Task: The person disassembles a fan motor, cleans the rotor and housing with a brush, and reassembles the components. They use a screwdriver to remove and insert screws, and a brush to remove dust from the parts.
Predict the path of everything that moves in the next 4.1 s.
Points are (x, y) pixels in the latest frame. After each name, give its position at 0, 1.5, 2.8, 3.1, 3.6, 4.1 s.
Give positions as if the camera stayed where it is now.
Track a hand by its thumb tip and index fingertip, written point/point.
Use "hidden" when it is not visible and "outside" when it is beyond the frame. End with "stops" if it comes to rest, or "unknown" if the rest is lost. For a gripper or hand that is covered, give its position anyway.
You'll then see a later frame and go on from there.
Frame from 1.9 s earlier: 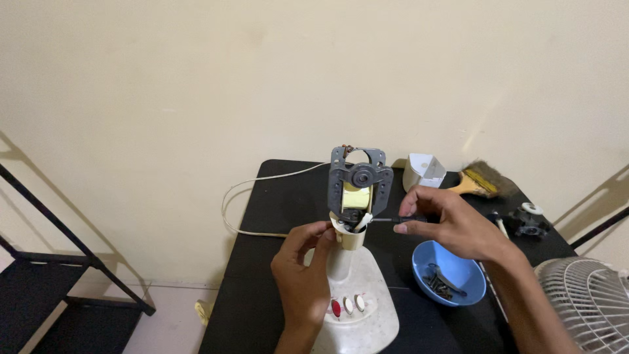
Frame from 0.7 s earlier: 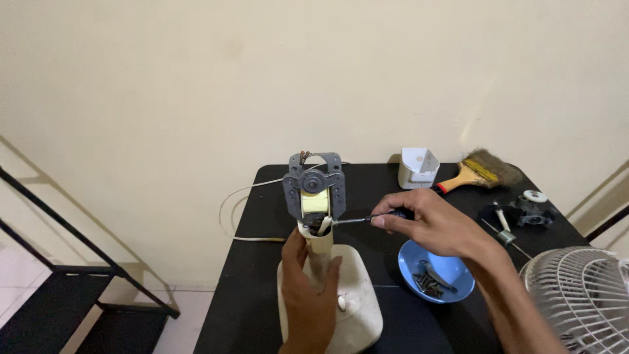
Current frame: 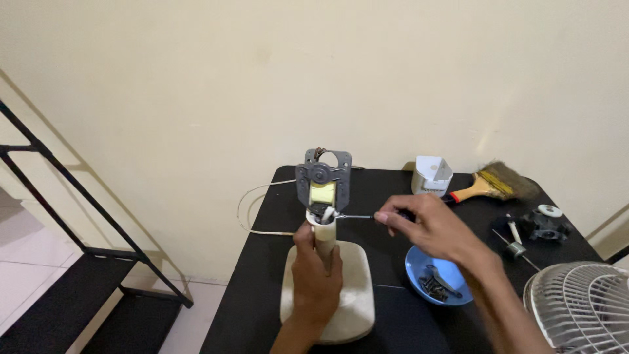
small black screwdriver: (379, 216) (373, 219) stops
right hand: (377, 216)/(382, 226) (362, 225)/(367, 221) (358, 216)/(367, 220) (360, 230)/(375, 222) (355, 234)/(367, 215) (358, 222)/(370, 221)

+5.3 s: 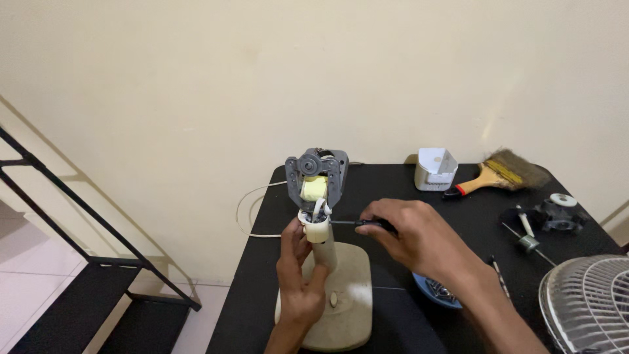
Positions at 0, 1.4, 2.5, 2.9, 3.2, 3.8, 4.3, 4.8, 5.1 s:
small black screwdriver: (369, 223) (365, 222) (374, 226) (376, 223) (374, 228) (398, 206) (398, 210) (396, 214) (399, 219)
left hand: (322, 262)/(305, 215) (323, 256)/(307, 214) (323, 260)/(311, 228) (325, 260)/(314, 229) (326, 258)/(313, 230) (324, 192)/(325, 182) (329, 195)/(320, 182) (326, 189)/(324, 184) (329, 181)/(330, 187)
right hand: (362, 233)/(364, 217) (360, 233)/(370, 222) (358, 237)/(366, 228) (362, 235)/(365, 224) (358, 235)/(366, 231) (382, 211)/(391, 212) (374, 215)/(385, 216) (372, 220)/(384, 221) (373, 223)/(386, 226)

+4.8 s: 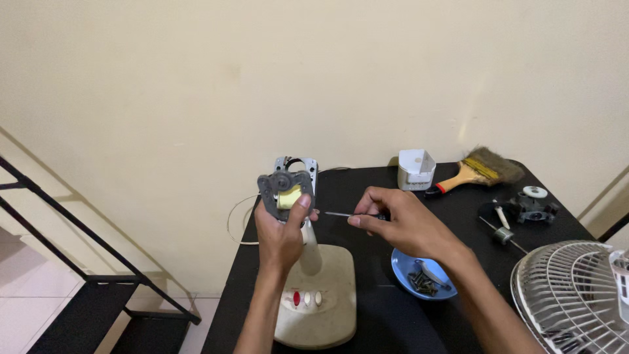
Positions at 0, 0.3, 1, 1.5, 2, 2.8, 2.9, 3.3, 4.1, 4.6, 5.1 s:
small black screwdriver: (362, 216) (364, 219) (375, 225) (383, 311) (390, 315) (412, 308) stops
left hand: (306, 195)/(305, 191) (309, 188)/(311, 193) (310, 202)/(309, 197) (301, 205)/(306, 201) (305, 208)/(297, 196) (257, 196)/(281, 188) (261, 195)/(281, 184) (262, 195)/(273, 176) (268, 208)/(264, 168) (267, 202)/(269, 170) (263, 204)/(271, 170)
right hand: (352, 223)/(364, 223) (353, 226)/(366, 227) (362, 233)/(374, 234) (387, 322)/(391, 318) (396, 332)/(398, 314) (383, 307)/(384, 280) (364, 265)/(371, 238) (313, 192)/(319, 158) (315, 187)/(307, 167) (318, 193)/(312, 171) (306, 218)/(304, 183)

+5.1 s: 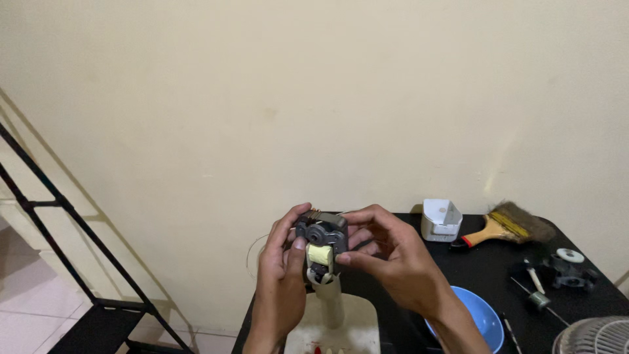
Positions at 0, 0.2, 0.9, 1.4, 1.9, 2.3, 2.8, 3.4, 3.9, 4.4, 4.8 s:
grey fan motor with yellow coil: (320, 241) (321, 243) (319, 258) (321, 250) (319, 254) (326, 260) stops
left hand: (299, 241)/(309, 207) (301, 241)/(307, 212) (298, 268)/(299, 235) (301, 253)/(306, 224) (297, 260)/(304, 232) (297, 254)/(295, 216) (425, 274)/(424, 258) outside/(469, 344) outside/(447, 337) (431, 346)/(438, 318) (431, 347)/(434, 321)
right hand: (341, 260)/(341, 224) (338, 263)/(340, 229) (345, 267)/(338, 238) (342, 267)/(343, 241) (340, 272)/(341, 244) (385, 283)/(387, 246) (468, 310)/(468, 285) (499, 325)/(464, 314) (482, 325)/(459, 317) (463, 335)/(448, 321) (462, 334)/(448, 321)

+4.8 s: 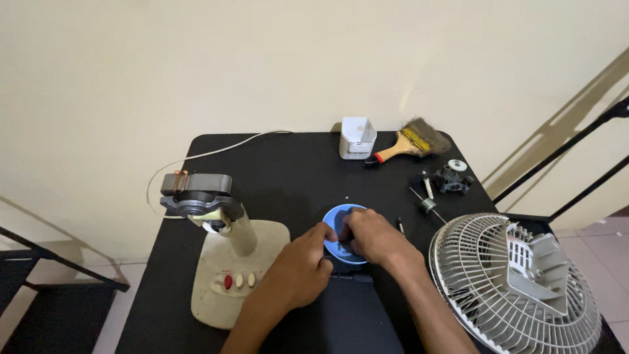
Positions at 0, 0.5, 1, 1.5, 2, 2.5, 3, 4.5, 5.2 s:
grey fan motor with yellow coil: (200, 200) (200, 200) (200, 200) (200, 200) (200, 200) (200, 200) (200, 200) (193, 199) (186, 201)
long metal screw: hidden hidden hidden (341, 236) (337, 226) (329, 220) (317, 203) (238, 198) (225, 188)
left hand: (325, 262)/(330, 238) (326, 265)/(333, 246) (328, 263)/(332, 244) (327, 264)/(333, 244) (336, 237)/(330, 226) (335, 226)/(332, 219) (330, 224)/(303, 169) (208, 215)/(182, 192) (212, 218)/(188, 189)
right hand: (357, 244)/(346, 234) (354, 241)/(349, 233) (353, 242)/(348, 235) (353, 238)/(352, 231) (348, 230)/(342, 222) (340, 224)/(336, 217) (330, 208)/(324, 205) (245, 215)/(249, 202) (229, 188)/(240, 199)

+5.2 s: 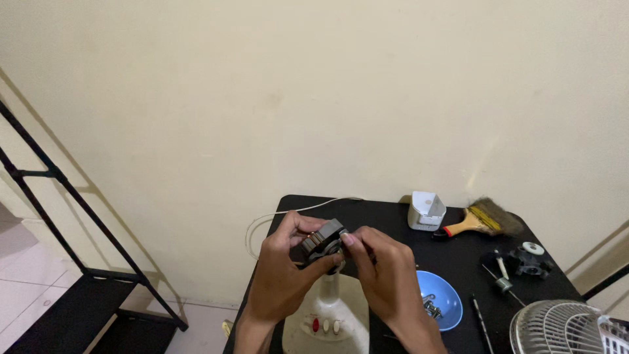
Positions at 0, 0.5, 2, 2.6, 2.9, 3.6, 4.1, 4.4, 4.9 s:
grey fan motor with yellow coil: (323, 242) (327, 245) (341, 243) (341, 243) (341, 243) (341, 243) (332, 242) stops
left hand: (342, 256)/(325, 233) (345, 260)/(326, 234) (366, 249)/(346, 215) (437, 314)/(432, 288) (428, 328)/(423, 297) (383, 259)/(376, 242) (347, 256)/(331, 223) (350, 251)/(333, 217) (347, 248)/(327, 224)
right hand: (348, 236)/(352, 247) (350, 247)/(353, 222) (424, 270)/(415, 253) (445, 288)/(431, 272) (436, 298)/(420, 282) (395, 277)/(391, 262) (354, 243)/(357, 223) (354, 241)/(354, 232) (349, 237)/(348, 228)

